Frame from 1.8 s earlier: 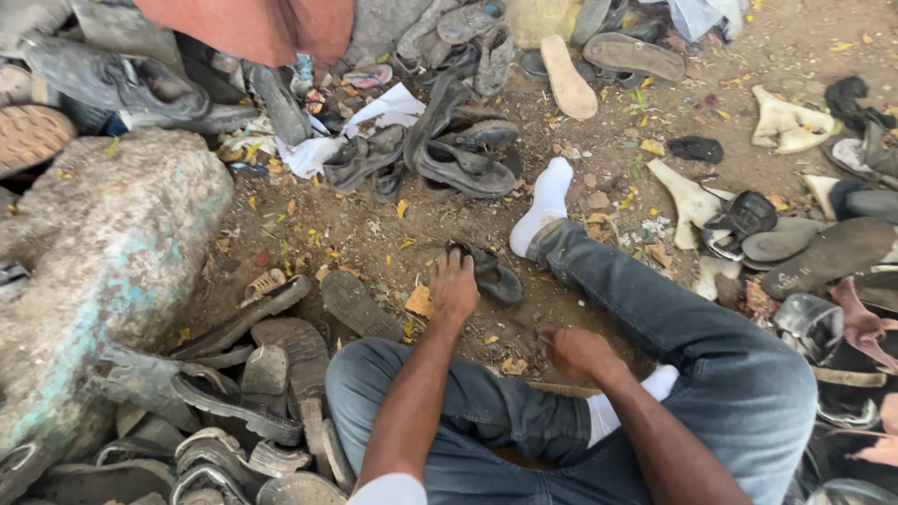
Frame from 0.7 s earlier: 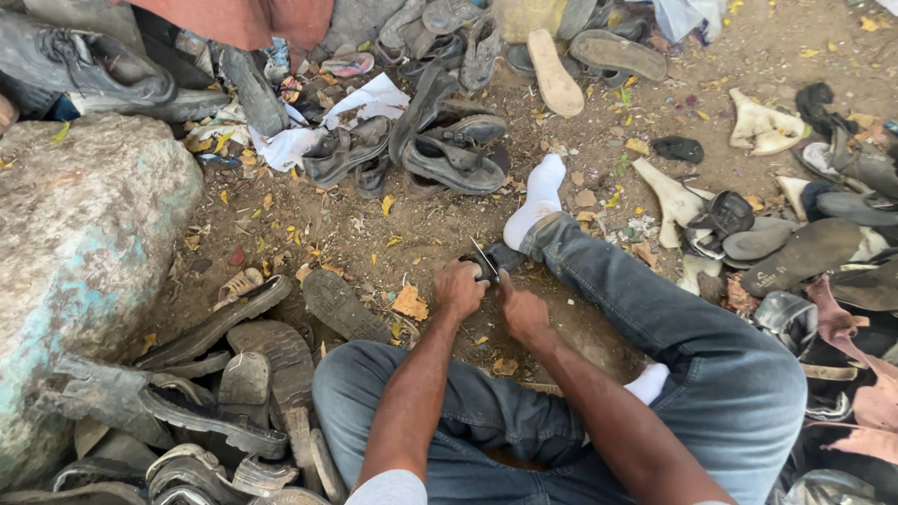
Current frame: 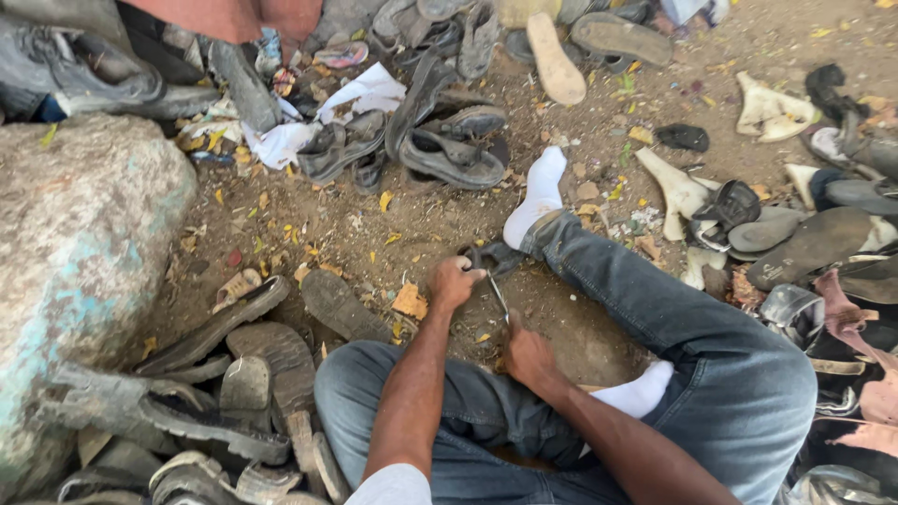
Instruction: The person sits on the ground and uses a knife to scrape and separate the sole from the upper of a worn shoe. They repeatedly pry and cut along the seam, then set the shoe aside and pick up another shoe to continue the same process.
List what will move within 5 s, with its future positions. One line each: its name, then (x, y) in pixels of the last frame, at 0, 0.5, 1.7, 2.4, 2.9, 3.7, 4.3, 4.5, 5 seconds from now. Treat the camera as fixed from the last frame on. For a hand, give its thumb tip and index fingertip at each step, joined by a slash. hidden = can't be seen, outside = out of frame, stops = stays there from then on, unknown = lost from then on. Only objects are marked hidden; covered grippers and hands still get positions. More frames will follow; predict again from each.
knife: (500, 299) (510, 276) (492, 305) (523, 334) (532, 327) (528, 324) (568, 310) (567, 321) (552, 304)
small black strapped shoe: (491, 260) (498, 249) (492, 245) (519, 272) (531, 272) (537, 262) (559, 264) (563, 267) (563, 253)
left hand: (487, 271)/(470, 273) (503, 263)/(490, 269) (490, 251)/(483, 250) (523, 244)/(519, 253) (532, 255)/(535, 259) (541, 257)/(543, 264) (579, 285)/(569, 275) (591, 281)/(581, 275) (576, 241)/(573, 239)
right hand: (504, 332)/(513, 310) (515, 288)/(507, 296) (489, 316)/(490, 318) (518, 335)/(520, 330) (529, 348)/(531, 341) (523, 341)/(518, 341) (557, 321)/(553, 326) (564, 338)/(562, 336) (544, 334)/(547, 326)

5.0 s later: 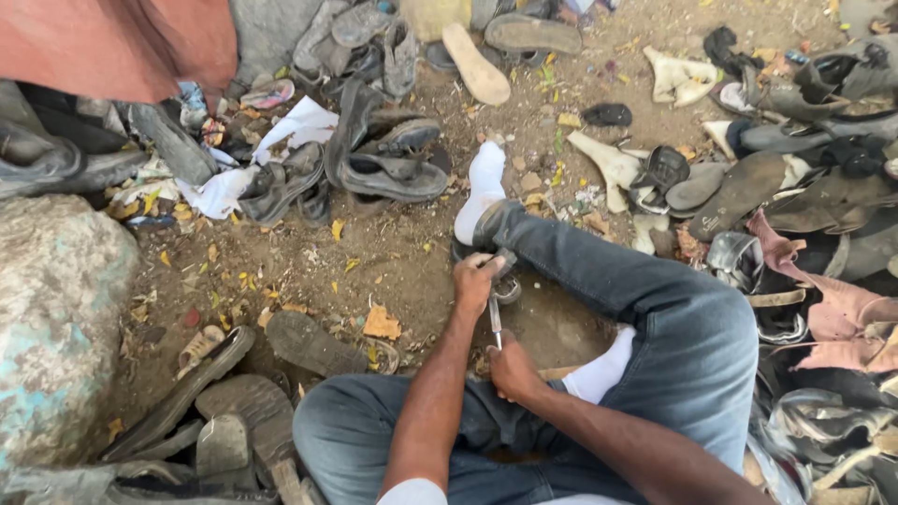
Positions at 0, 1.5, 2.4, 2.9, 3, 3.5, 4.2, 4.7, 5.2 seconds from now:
knife: (495, 320) (478, 287) (477, 305) (476, 318) (474, 315) (458, 327) (490, 320) (482, 336) (482, 352)
small black strapped shoe: (494, 271) (450, 283) (447, 289) (447, 290) (447, 293) (440, 293) (459, 289) (453, 284) (461, 288)
left hand: (502, 258)/(500, 257) (454, 262)/(448, 257) (448, 262)/(449, 254) (441, 262)/(438, 253) (441, 262)/(438, 252) (434, 257)/(430, 250) (477, 272)/(452, 264) (475, 286)/(461, 284) (465, 274)/(464, 273)
right hand: (492, 349)/(496, 341) (493, 306)/(487, 293) (493, 326)/(482, 308) (503, 345)/(491, 327) (484, 332)/(482, 330) (468, 349)/(468, 354) (483, 328)/(486, 326) (489, 356)/(485, 345) (491, 374)/(488, 359)

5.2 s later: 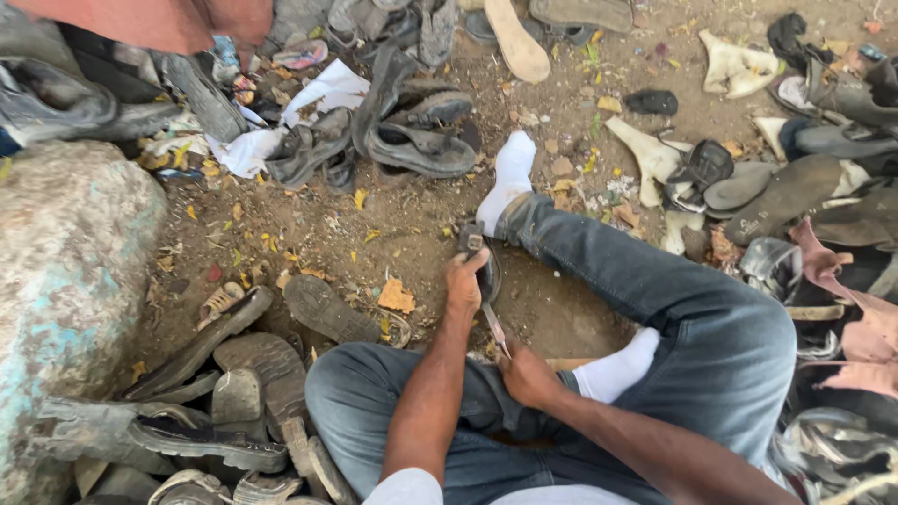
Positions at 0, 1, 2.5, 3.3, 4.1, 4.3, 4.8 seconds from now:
knife: (495, 328) (490, 274) (492, 301) (508, 293) (516, 250) (496, 269) (504, 286)
small black strapped shoe: (480, 261) (456, 257) (439, 285) (605, 272) hidden hidden hidden
brown shoe sole: hidden (481, 267) (481, 267) (481, 267) (96, 473) hidden hidden
left hand: (485, 247)/(485, 246) (458, 253)/(441, 231) (450, 280)/(442, 289) (628, 277)/(604, 254) (230, 416)/(253, 380) (355, 246)/(347, 232) (413, 156)/(410, 148)
right hand: (501, 351)/(500, 336) (495, 292)/(496, 267) (509, 321)/(491, 296) (535, 317)/(525, 287) (526, 279)/(528, 245) (510, 293)/(511, 262) (502, 293)/(513, 289)

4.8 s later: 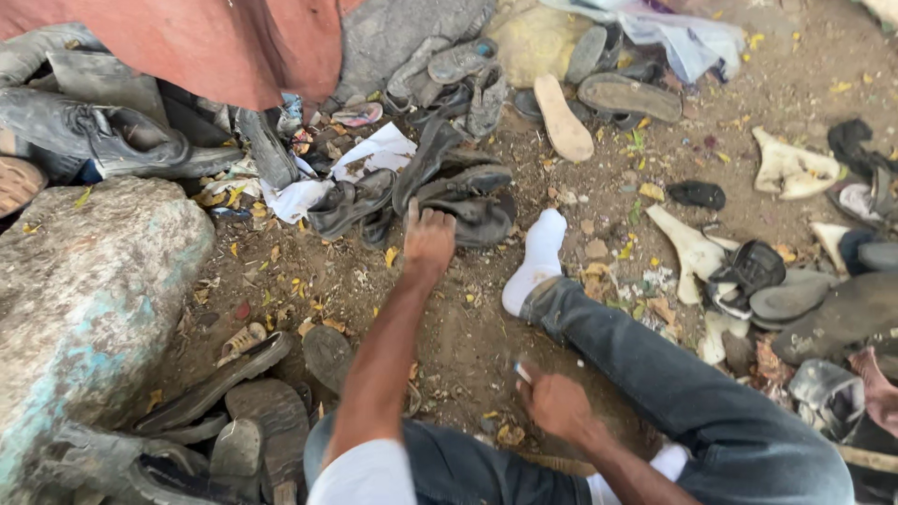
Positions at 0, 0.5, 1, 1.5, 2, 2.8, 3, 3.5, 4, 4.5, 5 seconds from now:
knife: (523, 372) (532, 331) (516, 358) (500, 364) (503, 374) (490, 378) (491, 373) (485, 382) (485, 401) (510, 424) (555, 423)
dusty black leather shoe: (467, 220) (487, 327) (493, 335) (492, 335) (491, 332) (489, 333) (489, 336) (490, 339) (494, 342) (506, 353) (536, 366)
left hand: (447, 229)/(445, 220) (476, 355)/(476, 358) (480, 359)/(483, 360) (482, 368)/(486, 362) (479, 361)/(481, 358) (470, 349)/(468, 341) (473, 356)/(469, 348) (482, 361)/(478, 350) (486, 360)/(485, 351) (515, 373)/(516, 367) (564, 379)/(564, 371)
right hand: (520, 380)/(532, 375) (535, 360)/(540, 331) (530, 388)/(533, 368) (520, 385)/(529, 384) (522, 410)/(526, 395) (509, 419)/(515, 403) (492, 388)/(498, 383) (482, 392)/(485, 403) (485, 416)/(485, 430) (508, 447)/(508, 440) (547, 447)/(558, 436)

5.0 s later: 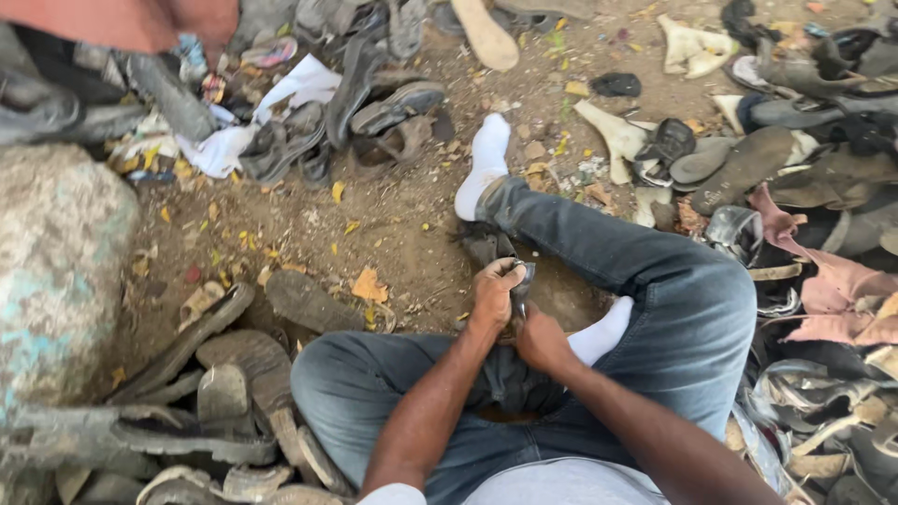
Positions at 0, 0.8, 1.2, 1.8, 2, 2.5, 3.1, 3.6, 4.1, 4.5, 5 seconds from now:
knife: (522, 309) (516, 303) (515, 307) (485, 255) (483, 249) (477, 262) (476, 268) (481, 254) (483, 247) (484, 260) (485, 291)
dusty black leather shoe: (497, 260) (500, 255) (506, 265) (419, 270) (420, 266) (418, 265) (439, 253) (457, 250) (454, 250) stops
left hand: (523, 265)/(522, 259) (528, 254)/(528, 256) (504, 288)/(516, 273) (475, 245)/(468, 234) (472, 238)/(464, 231) (464, 233)/(457, 228) (447, 209)/(449, 211) (471, 241)/(462, 232) (466, 228)/(459, 224) (459, 225)/(454, 222) (448, 220)/(449, 217)
right hand: (518, 329)/(526, 320) (511, 319)/(513, 323) (507, 318)/(512, 318) (491, 273)/(487, 262) (480, 259)/(477, 240) (479, 273)/(476, 259) (484, 291)/(482, 283) (481, 265)/(483, 259) (496, 270)/(490, 256) (490, 275)/(489, 268) (499, 305)/(500, 301)

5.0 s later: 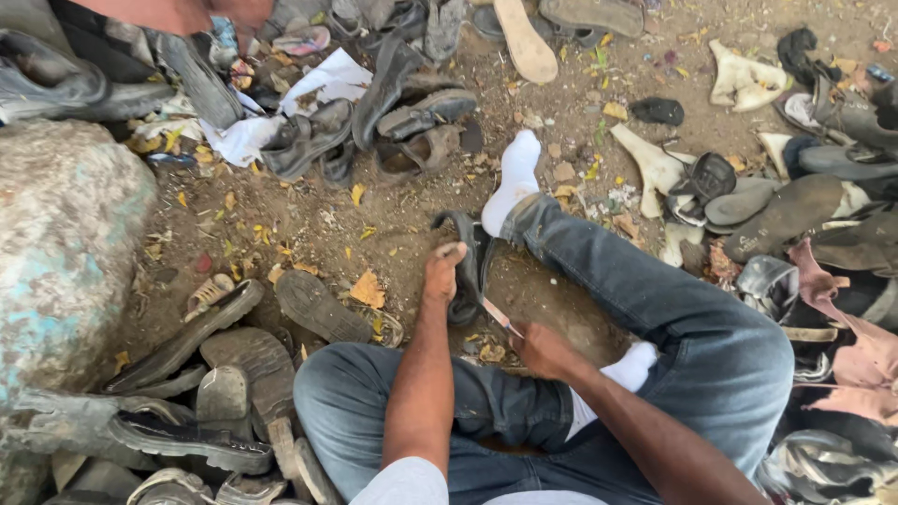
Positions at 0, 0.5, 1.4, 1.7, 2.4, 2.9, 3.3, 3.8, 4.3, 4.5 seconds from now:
knife: (497, 314) (492, 324) (518, 297) (523, 322) (502, 326) (498, 307) (475, 301) (471, 237) (472, 254) (463, 245)
dusty black leather shoe: (466, 267) (463, 266) (477, 252) (482, 255) (480, 257) (473, 257) (454, 261) (455, 267) (452, 274) (450, 279)
left hand: (467, 238)/(469, 234) (463, 233)/(465, 231) (505, 262)/(492, 275) (506, 260)/(497, 281) (486, 251)/(481, 263) (461, 252)/(465, 260) (458, 251)/(445, 233) (456, 238)/(449, 239) stops
right hand: (510, 331)/(511, 326) (503, 349)/(504, 341) (517, 307)/(522, 305) (529, 336)/(533, 332) (500, 340)/(503, 338) (493, 339)/(496, 343) (482, 330)/(483, 297) (482, 263)/(481, 237) (488, 284)/(486, 256) (475, 268)/(472, 240)

